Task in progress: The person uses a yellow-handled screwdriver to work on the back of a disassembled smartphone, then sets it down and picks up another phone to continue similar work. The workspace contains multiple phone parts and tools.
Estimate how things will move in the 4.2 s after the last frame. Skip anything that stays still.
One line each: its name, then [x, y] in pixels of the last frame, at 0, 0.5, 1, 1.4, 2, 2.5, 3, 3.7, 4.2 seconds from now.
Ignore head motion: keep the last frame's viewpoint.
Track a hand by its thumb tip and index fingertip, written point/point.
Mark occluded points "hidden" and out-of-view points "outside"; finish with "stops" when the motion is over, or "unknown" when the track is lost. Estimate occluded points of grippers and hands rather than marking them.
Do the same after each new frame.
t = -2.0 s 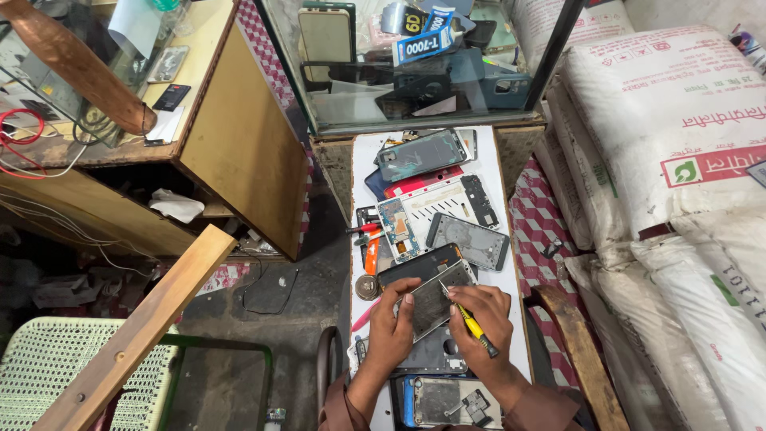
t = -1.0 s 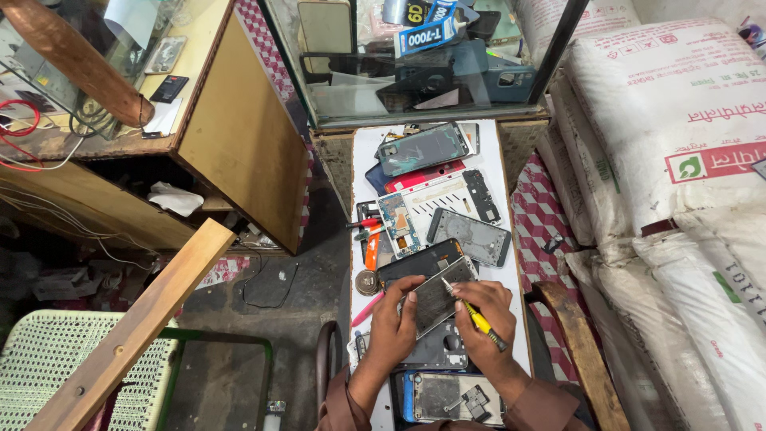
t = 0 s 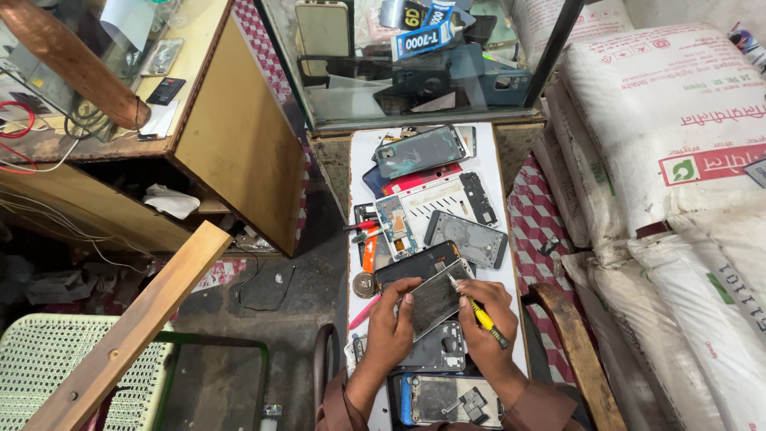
yellow-handled screwdriver: [481, 316] [479, 318] [476, 321] [483, 316] [472, 323] [469, 326] [463, 330] [474, 324] [470, 327]
right hand: [460, 299]/[461, 289] [459, 301]/[458, 291] [456, 305]/[455, 294] [461, 300]/[460, 289] [452, 307]/[451, 297] [450, 310]/[448, 300] [444, 316]/[442, 304] [453, 304]/[453, 293] [449, 307]/[449, 296]

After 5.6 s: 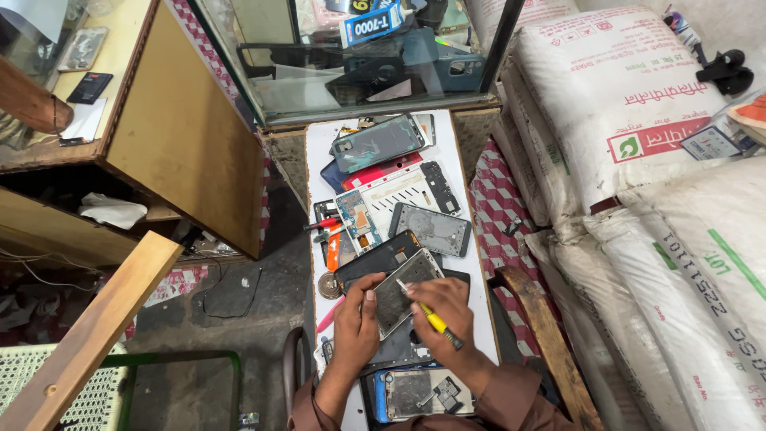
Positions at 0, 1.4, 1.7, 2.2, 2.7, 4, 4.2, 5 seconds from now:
yellow-handled screwdriver: [434, 320] [452, 303] [450, 305] [454, 298] [458, 296] [455, 297] [455, 297] [451, 302]
right hand: [414, 306]/[411, 294] [433, 287]/[432, 276] [430, 289]/[428, 277] [436, 282]/[435, 268] [439, 281]/[438, 269] [437, 282]/[434, 269] [434, 283]/[431, 271] [430, 287]/[428, 274]

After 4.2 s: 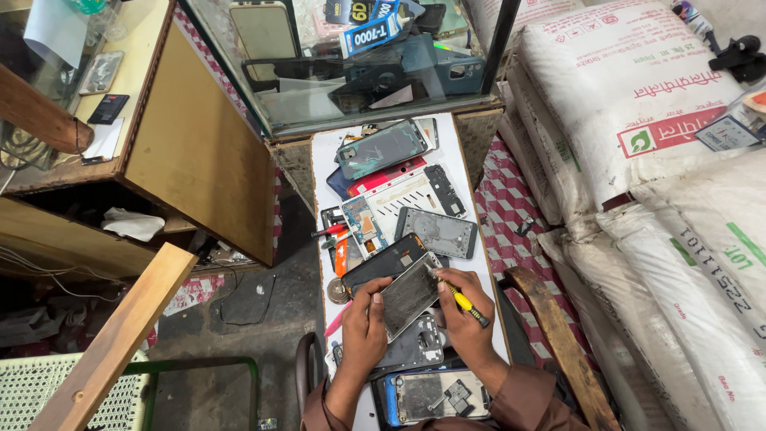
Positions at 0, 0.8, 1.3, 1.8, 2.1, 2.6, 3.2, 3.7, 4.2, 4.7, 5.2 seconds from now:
yellow-handled screwdriver: [462, 299] [458, 305] [454, 310] [456, 310] [452, 316] [455, 313] [445, 317] [455, 307] [454, 295] [437, 303] [454, 307]
right hand: [442, 286]/[439, 274] [438, 289]/[435, 277] [433, 295]/[430, 284] [436, 293]/[434, 281] [433, 300]/[431, 289] [437, 295]/[435, 284] [428, 304]/[424, 291] [439, 296]/[435, 284] [434, 285]/[433, 273] [418, 292]/[416, 281] [435, 292]/[433, 283]

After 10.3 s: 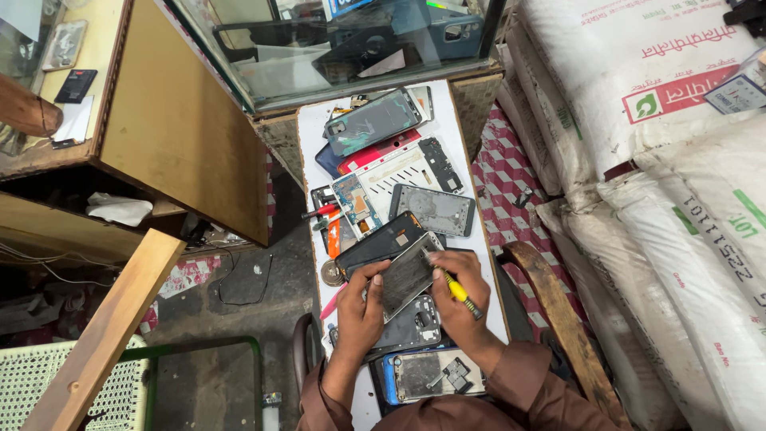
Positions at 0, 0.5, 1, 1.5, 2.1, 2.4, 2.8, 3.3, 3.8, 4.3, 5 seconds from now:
right hand: [438, 272]/[435, 262] [436, 268]/[435, 258] [437, 268]/[436, 256] [435, 271]/[434, 260] [431, 274]/[430, 262] [432, 270]/[432, 256] [430, 270]/[429, 256] [427, 275]/[425, 260] [425, 278]/[423, 263] [424, 281]/[422, 265] [428, 277]/[428, 262]

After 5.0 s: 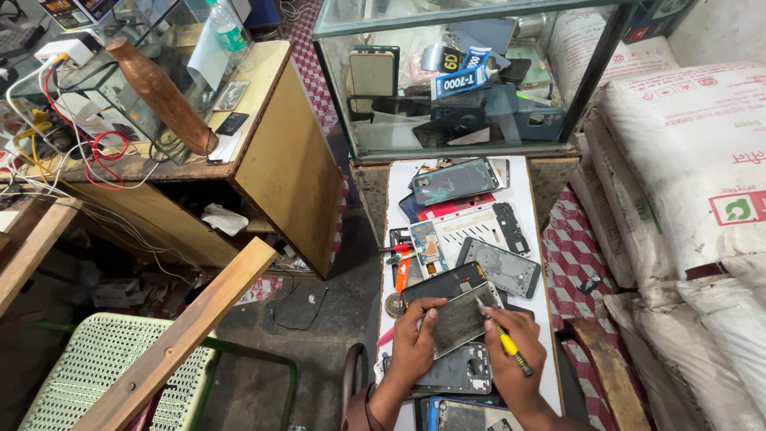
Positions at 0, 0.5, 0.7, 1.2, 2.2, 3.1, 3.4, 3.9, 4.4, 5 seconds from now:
yellow-handled screwdriver: [506, 342] [503, 345] [497, 349] [497, 349] [509, 345] [487, 363] [487, 362] [496, 356] [498, 355] [490, 364]
right hand: [485, 328]/[487, 313] [485, 327]/[486, 314] [482, 331]/[483, 318] [480, 331]/[481, 317] [485, 327]/[487, 316] [466, 347]/[464, 334] [469, 345]/[467, 331] [474, 339]/[471, 327] [475, 340]/[473, 327] [473, 344]/[468, 334]

